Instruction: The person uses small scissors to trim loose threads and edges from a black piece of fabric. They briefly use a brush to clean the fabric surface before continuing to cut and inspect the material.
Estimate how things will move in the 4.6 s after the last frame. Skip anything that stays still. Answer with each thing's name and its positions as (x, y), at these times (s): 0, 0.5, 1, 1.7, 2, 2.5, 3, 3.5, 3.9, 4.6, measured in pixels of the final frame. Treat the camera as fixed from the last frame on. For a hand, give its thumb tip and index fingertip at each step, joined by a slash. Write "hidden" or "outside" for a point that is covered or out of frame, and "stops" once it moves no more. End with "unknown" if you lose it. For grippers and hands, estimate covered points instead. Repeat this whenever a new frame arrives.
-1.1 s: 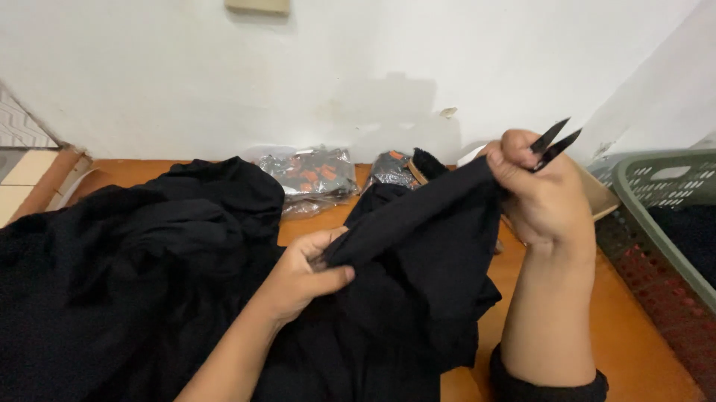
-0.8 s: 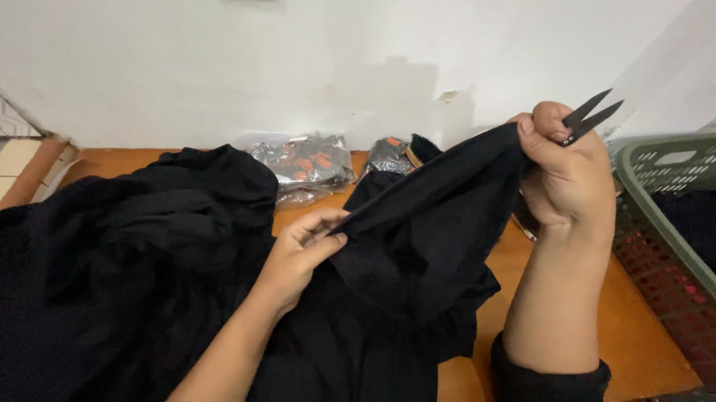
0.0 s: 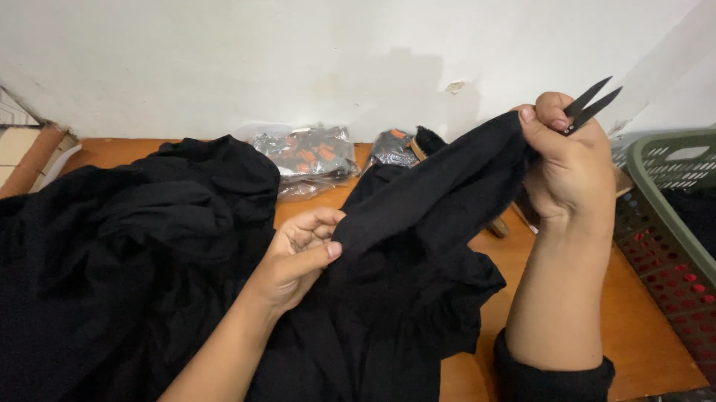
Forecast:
small black thread snips: (578, 115) (569, 115) (435, 175) (417, 164) (441, 155) (444, 152) (456, 164) (477, 158) (481, 154) (492, 144)
black fabric garment: (403, 257) (402, 257) (389, 269) (390, 274) (392, 260) (389, 263) (379, 277) (377, 271) stops
left hand: (340, 248)/(346, 222) (350, 262)/(350, 214) (350, 245)/(334, 178) (369, 247)/(312, 207) (374, 257)/(326, 224) (406, 321)/(409, 286) (299, 201)/(315, 203) (270, 198)/(289, 208) (274, 199)/(289, 210) (274, 210)/(274, 201)
right hand: (520, 113)/(563, 136) (512, 112)/(551, 133) (401, 185)/(445, 208) (383, 192)/(413, 179) (410, 163)/(439, 157) (405, 176)/(440, 167) (410, 199)/(459, 184) (425, 181)/(478, 172) (431, 184)/(485, 171) (439, 161)/(490, 159)

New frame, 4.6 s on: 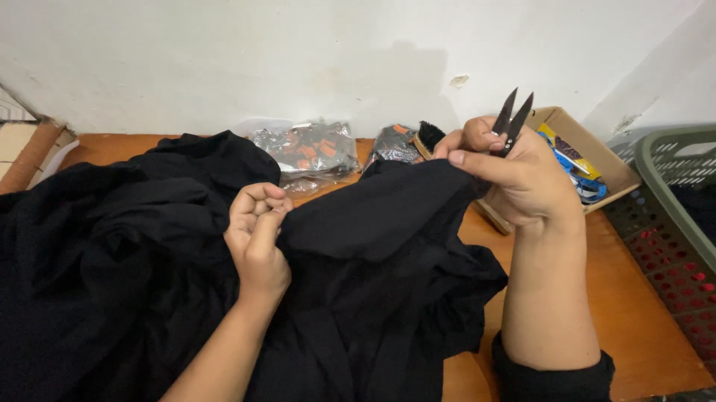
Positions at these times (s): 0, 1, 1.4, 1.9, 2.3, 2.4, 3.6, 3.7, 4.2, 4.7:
small black thread snips: (502, 138) (549, 115) (552, 115) (548, 114) stops
left hand: (277, 206)/(276, 196) (304, 232)/(320, 213) (366, 266)/(353, 221) (358, 251)/(353, 223) (364, 255)/(355, 226) (362, 251)/(352, 223) (355, 245)/(346, 220) (353, 245)/(346, 219) (363, 256)/(351, 221) (313, 216)/(302, 189)
right hand: (447, 155)/(499, 154) (505, 124)/(548, 138) (508, 125)/(551, 140) (504, 125)/(545, 139) (501, 126)/(545, 141) (500, 126)/(542, 140) (498, 126)/(539, 140) (498, 126)/(539, 139) (500, 125)/(540, 138) (502, 124)/(545, 136)

